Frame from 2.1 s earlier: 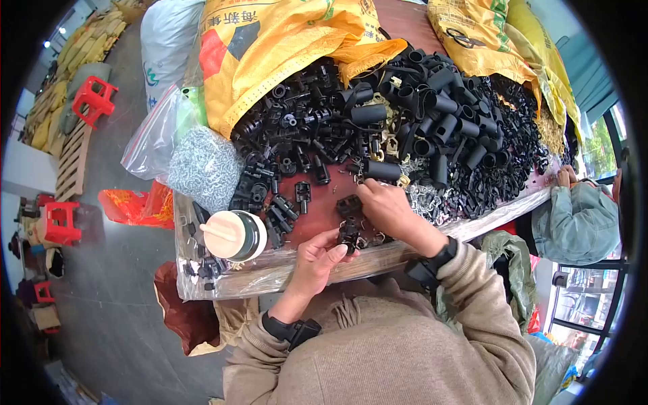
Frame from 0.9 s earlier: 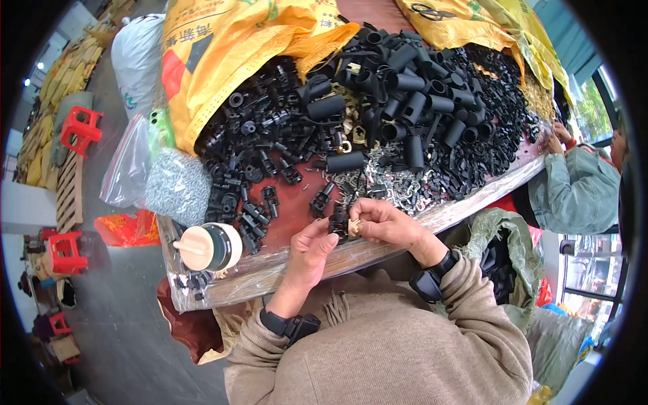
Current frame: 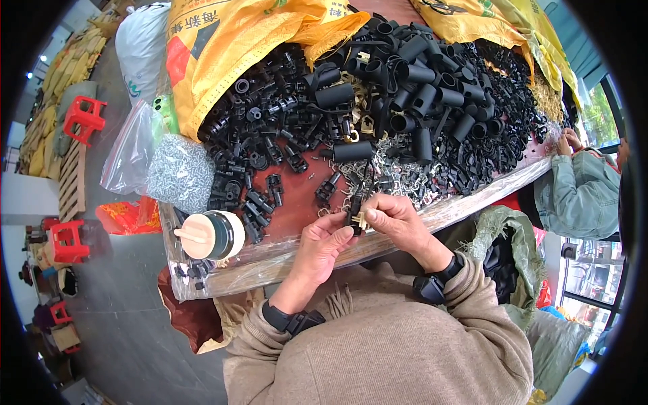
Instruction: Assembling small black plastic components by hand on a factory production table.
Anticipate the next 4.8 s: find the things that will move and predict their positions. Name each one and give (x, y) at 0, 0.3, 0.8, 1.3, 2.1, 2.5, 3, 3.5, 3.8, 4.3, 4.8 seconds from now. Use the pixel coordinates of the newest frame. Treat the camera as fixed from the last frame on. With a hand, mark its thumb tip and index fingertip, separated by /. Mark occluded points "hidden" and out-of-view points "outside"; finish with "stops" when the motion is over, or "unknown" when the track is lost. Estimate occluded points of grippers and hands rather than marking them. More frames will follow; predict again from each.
black plastic stem core: (354, 215) (351, 218) (348, 216) (343, 214) (339, 214) (329, 216) (331, 213) (333, 213) stops
small brass-coloured bracket: (360, 220) (356, 222) (352, 224) (347, 217) (340, 227) (329, 225) (333, 223) (336, 220) (335, 222) (333, 216) (339, 220)
left hand: (348, 229)/(349, 213) (346, 231)/(347, 216) (340, 226)/(344, 218) (332, 223)/(339, 217) (330, 225)/(339, 222) (320, 229)/(332, 222) (325, 228)/(333, 217) (331, 226)/(335, 211) (329, 227)/(333, 215) stops
right hand: (367, 214)/(367, 219) (359, 214)/(364, 217) (350, 213)/(359, 216) (351, 199)/(356, 209) (344, 210)/(352, 210) (350, 179)/(347, 174) (358, 198)/(351, 200) (350, 219)/(342, 200) (350, 228)/(340, 210) (352, 230)/(338, 204) (347, 235)/(343, 210)

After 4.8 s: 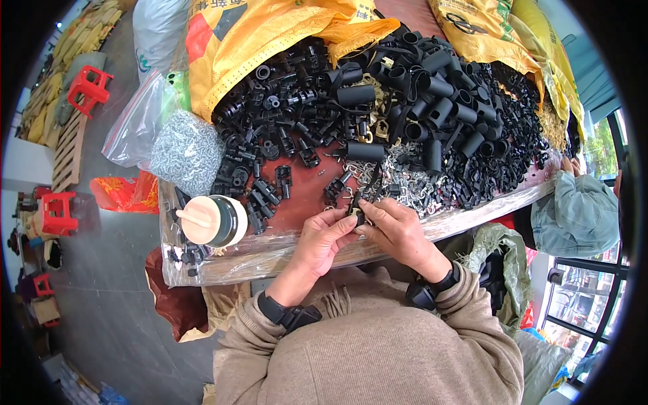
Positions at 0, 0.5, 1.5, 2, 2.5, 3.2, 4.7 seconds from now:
black plastic stem core: (355, 208) (361, 218) (355, 221) (345, 214) (351, 228) (348, 228) (358, 229)
small brass-coloured bracket: (357, 214) (361, 219) (348, 218) (341, 217) (350, 227) (348, 228) hidden
black plastic tube housing: (366, 152) (366, 152) (366, 152) (385, 171) (389, 219) (373, 227) (373, 241)
left hand: (349, 218)/(352, 211) (359, 226)/(364, 222) (353, 223)/(362, 219) (338, 217)/(345, 206) (351, 232)/(357, 218) (349, 228)/(355, 218) (364, 244)/(356, 204)
right hand: (364, 229)/(365, 204) (365, 239)/(371, 217) (365, 232)/(365, 215) (390, 183)/(387, 158) (397, 233)/(389, 223) (379, 240)/(370, 215) (403, 259)/(353, 210)

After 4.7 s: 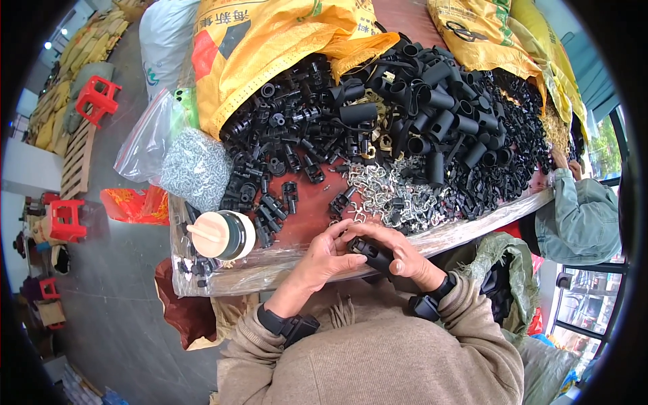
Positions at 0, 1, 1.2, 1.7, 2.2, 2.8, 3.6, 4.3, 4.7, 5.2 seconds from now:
black plastic stem core: (357, 245) (367, 239) (368, 239) (366, 228) hidden hidden hidden hidden hidden hidden
black plastic tube housing: (374, 255) (386, 252) (387, 253) (384, 242) (389, 241) hidden hidden hidden hidden hidden
black plastic stem core: (341, 201) (341, 201) (341, 201) (341, 201) (341, 201) (341, 201) (302, 230) (309, 243) (313, 251) (353, 237)
left hand: (364, 259)/(357, 221) (372, 255)/(360, 211) (370, 256)/(361, 215) (368, 242)/(360, 210) (372, 236)/(359, 208) (354, 216)/(343, 190) (333, 237)/(329, 227) (355, 325)/(345, 324) (367, 222)/(371, 211) (389, 215)/(390, 206)
right hand: (397, 273)/(353, 227) (425, 242)/(364, 212) (424, 241)/(363, 217) (423, 224)/(365, 207) (418, 229)/(376, 215) (493, 277)/(499, 263) (380, 215)/(381, 213) (393, 206)/(392, 201) (390, 197)/(393, 192) (395, 207)/(391, 215)

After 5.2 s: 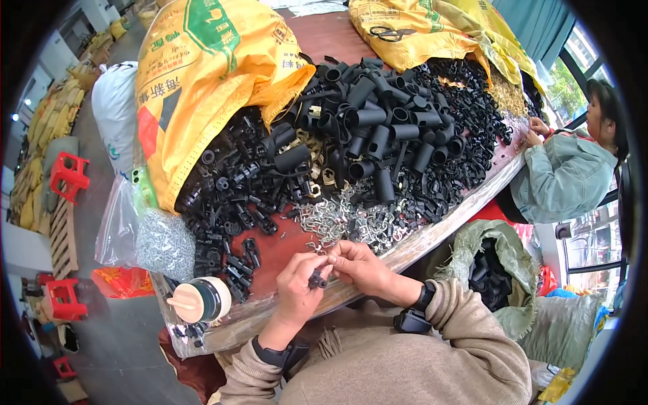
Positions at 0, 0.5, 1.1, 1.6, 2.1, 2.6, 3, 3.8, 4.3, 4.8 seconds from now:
black plastic stem core: (317, 279) (315, 281) (308, 279) (308, 281) (301, 272) (295, 271) (300, 264) (289, 270) (292, 271) (304, 273)
small silver wire clip: (328, 253) (324, 256) (321, 270) (319, 271) (318, 272) (324, 268) (320, 267) hidden hidden (302, 284)
left hand: (326, 266)/(323, 258) (324, 268)/(321, 261) (319, 277)/(315, 272) (321, 278)/(316, 274) (314, 273)/(314, 265) (304, 269)/(303, 265) (304, 270)/(302, 262) (274, 282)/(276, 272) (275, 284)/(281, 274) (280, 286)/(289, 274)
right hand: (331, 256)/(331, 263) (334, 256)/(334, 267) (323, 272)/(325, 273) (327, 271)/(326, 281) (330, 280)/(324, 276) (326, 271)/(332, 274) (326, 270)/(328, 278) (318, 275)/(320, 275) (315, 275)/(313, 274) (310, 285)/(306, 280)

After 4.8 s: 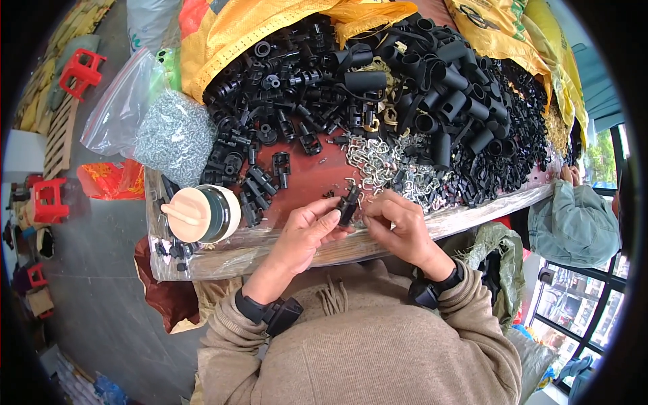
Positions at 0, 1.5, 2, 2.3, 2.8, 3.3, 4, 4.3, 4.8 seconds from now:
left hand: (336, 211)/(345, 199) (348, 225)/(358, 214) (343, 220)/(356, 209) (337, 214)/(348, 202) (334, 211)/(344, 200) (332, 214)/(342, 203) (341, 224)/(347, 203) stops
right hand: (370, 220)/(371, 212) (373, 222)/(368, 215) (376, 210)/(377, 202) (388, 206)/(390, 198) (390, 203)/(390, 193) (380, 206)/(381, 196) (360, 195)/(363, 195) (361, 182)/(361, 184) (373, 204)/(370, 210)

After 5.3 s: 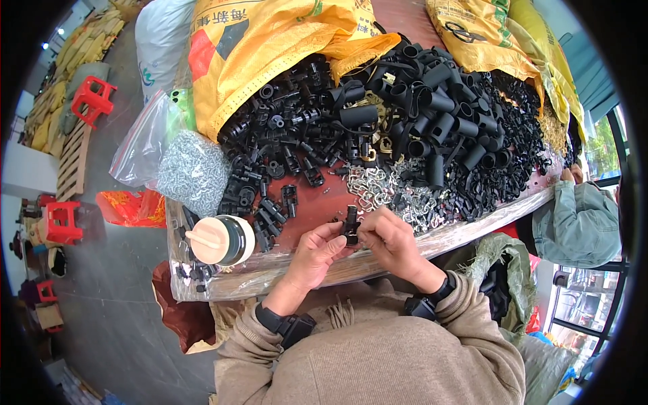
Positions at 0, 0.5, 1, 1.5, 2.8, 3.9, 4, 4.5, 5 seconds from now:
black plastic stem core: (350, 225) (345, 225) (341, 249) (389, 204) (306, 243) (346, 233) (351, 236) (372, 280) (344, 310)
left hand: (341, 239)/(350, 224) (336, 238)/(345, 226) (333, 263)/(335, 249) (387, 219)/(389, 209) (301, 255)/(307, 241) (346, 250)/(344, 236) (353, 253)/(351, 240) (371, 294)/(369, 278) (344, 325)/(342, 305)
right hand: (361, 234)/(366, 232) (354, 240)/(356, 237) (382, 248)/(382, 230) (400, 211)/(402, 200) (343, 240)/(335, 229) (458, 217)/(459, 212) (468, 219)/(469, 213) (458, 273)/(458, 272) (444, 291)/(446, 294)

